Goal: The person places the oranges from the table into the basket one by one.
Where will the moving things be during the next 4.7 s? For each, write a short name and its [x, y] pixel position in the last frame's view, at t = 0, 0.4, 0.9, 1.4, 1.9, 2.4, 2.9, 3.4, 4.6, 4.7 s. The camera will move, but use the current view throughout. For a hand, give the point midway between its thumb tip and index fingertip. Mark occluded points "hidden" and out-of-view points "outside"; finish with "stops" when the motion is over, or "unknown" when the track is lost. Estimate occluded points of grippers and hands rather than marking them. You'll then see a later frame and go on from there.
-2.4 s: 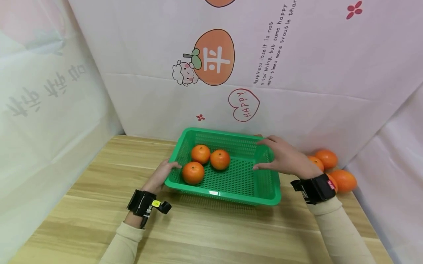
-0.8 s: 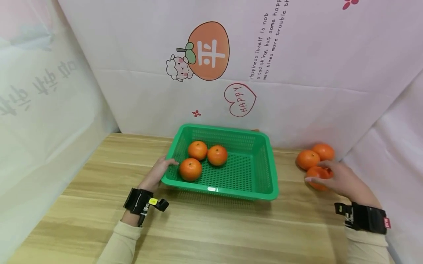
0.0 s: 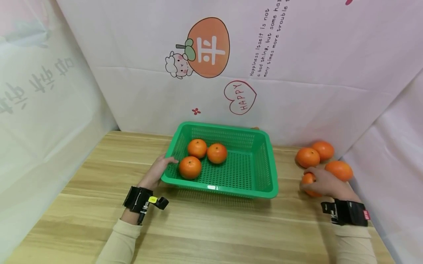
orange: [313, 184] [314, 183] [314, 183] [313, 184] [311, 185] [309, 185] [306, 185] [303, 183] [297, 170] [296, 169]
right hand: [311, 184] [304, 186] [306, 185] [306, 186] [308, 188] [303, 187] [301, 185] [298, 185] [291, 170] [290, 169]

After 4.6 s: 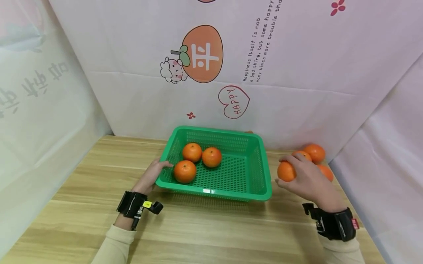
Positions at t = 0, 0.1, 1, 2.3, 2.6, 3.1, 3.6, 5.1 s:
orange: [288, 171] [288, 170] [261, 164] [233, 155] [226, 157] [215, 160] [212, 163] [207, 173]
right hand: [284, 171] [283, 171] [255, 165] [227, 160] [221, 161] [212, 165] [207, 168] [203, 179]

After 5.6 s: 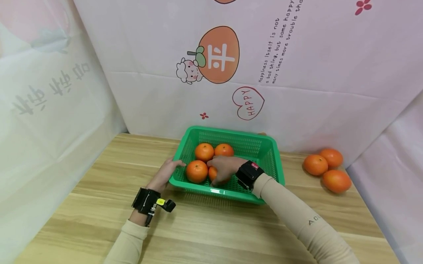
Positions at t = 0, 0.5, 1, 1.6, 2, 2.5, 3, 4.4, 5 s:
right hand: [215, 180] [213, 179] [213, 180] [213, 176] [215, 175] [222, 175] [229, 170] [296, 158] [315, 168]

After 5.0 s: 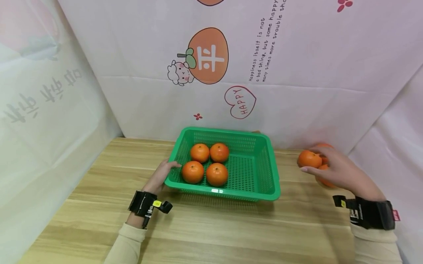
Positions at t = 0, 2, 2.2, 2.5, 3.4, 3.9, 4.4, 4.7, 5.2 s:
orange: [329, 176] hidden hidden hidden [331, 173] [325, 165] [314, 161] [304, 158] [276, 146]

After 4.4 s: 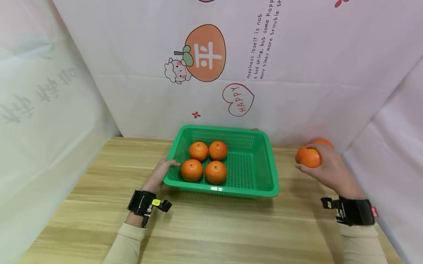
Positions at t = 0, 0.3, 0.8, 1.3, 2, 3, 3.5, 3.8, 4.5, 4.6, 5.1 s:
orange: [312, 158] [302, 155] [275, 144] [259, 138] [242, 141] [244, 154] stops
right hand: [306, 158] [295, 157] [269, 145] [254, 141] [237, 147] [239, 156] [242, 154] [245, 150] [255, 143] [258, 142] [271, 141]

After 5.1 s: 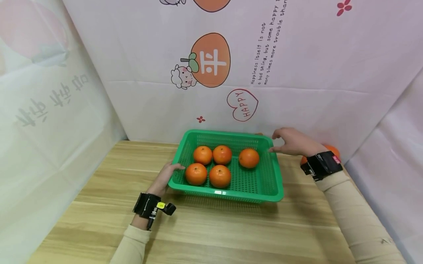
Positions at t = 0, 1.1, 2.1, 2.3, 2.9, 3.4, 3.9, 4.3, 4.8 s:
orange: [311, 161] [311, 161] [312, 162] [311, 163] [305, 167] [300, 170] [298, 171] [296, 166] [296, 159]
right hand: [275, 145] [302, 153] [310, 159] [306, 163] [299, 169] [293, 171] [291, 173] [289, 167] [289, 161]

